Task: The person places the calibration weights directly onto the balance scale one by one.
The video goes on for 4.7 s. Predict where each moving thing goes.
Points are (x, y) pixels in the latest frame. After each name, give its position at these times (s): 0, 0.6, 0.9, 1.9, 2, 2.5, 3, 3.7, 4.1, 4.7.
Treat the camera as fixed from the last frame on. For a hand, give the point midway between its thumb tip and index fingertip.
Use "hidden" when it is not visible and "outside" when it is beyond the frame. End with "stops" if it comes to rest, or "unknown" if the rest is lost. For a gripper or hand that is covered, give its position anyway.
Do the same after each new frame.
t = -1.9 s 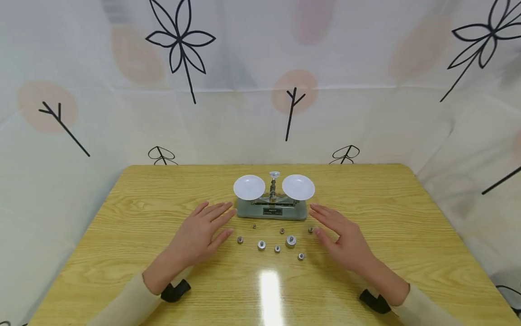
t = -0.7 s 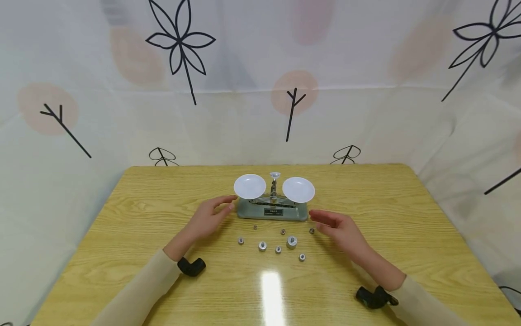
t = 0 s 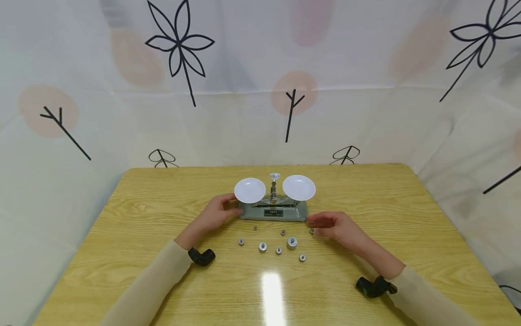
small metal calibration weight: (312, 232) (312, 232) (312, 232) (312, 232) (311, 233) (311, 234) (311, 233) (312, 231) (314, 228) (319, 216)
right hand: (318, 228) (318, 230) (318, 232) (318, 233) (318, 233) (317, 234) (317, 234) (319, 232) (321, 231) (327, 219)

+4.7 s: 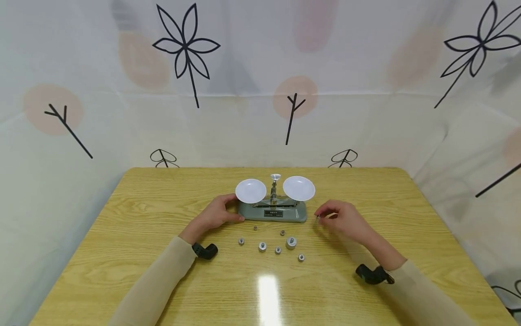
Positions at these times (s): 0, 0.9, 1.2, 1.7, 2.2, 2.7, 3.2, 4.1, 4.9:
small metal calibration weight: (317, 216) (323, 191) (317, 186) (302, 183) (293, 183) (291, 186) (289, 188) stops
right hand: (325, 219) (329, 193) (324, 187) (309, 185) (301, 185) (299, 188) (297, 189) (300, 189) (307, 199)

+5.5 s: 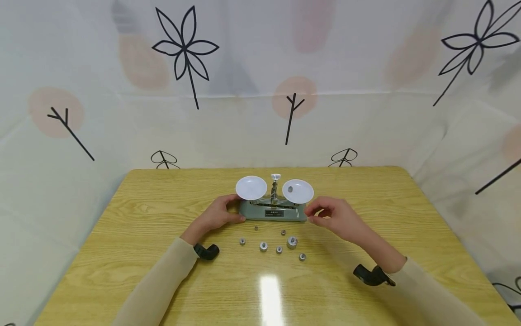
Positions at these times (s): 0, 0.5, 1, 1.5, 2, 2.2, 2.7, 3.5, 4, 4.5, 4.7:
medium metal calibration weight: (303, 257) (303, 257) (303, 257) (303, 257) (303, 257) (302, 257) (302, 259) (302, 254) (303, 249) (303, 244) (303, 242)
right hand: (314, 219) (311, 233) (309, 243) (308, 250) (308, 257) (308, 258) (307, 261) (307, 256) (308, 253) (307, 250) (308, 247)

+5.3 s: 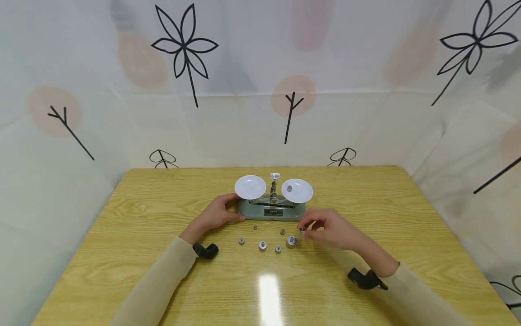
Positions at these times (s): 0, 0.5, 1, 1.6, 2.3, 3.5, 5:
medium metal calibration weight: (303, 229) (305, 214) (304, 200) (301, 191) (297, 185) stops
right hand: (308, 233) (310, 217) (311, 203) (308, 194) (305, 187) (303, 187) (309, 197)

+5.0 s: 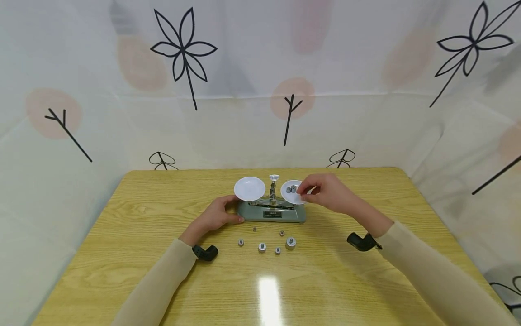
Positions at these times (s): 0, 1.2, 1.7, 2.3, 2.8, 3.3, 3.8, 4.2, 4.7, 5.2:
right hand: (307, 198) (304, 223) (301, 232) (297, 243) (296, 247) (296, 248) (296, 248) (296, 247) (297, 245) (300, 241)

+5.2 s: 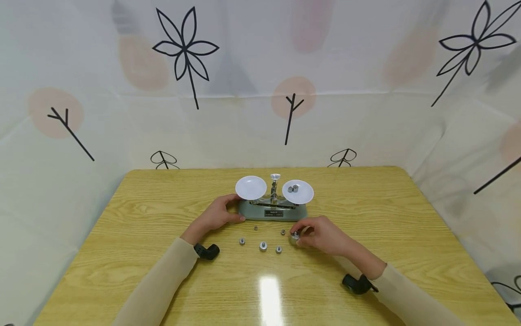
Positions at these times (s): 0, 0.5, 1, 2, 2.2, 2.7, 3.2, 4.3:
large metal calibration weight: (296, 235) (300, 231) (304, 225) (311, 198) (311, 193) (306, 188) (305, 188) (301, 188)
right hand: (301, 240) (305, 236) (309, 230) (316, 202) (316, 197) (312, 192) stops

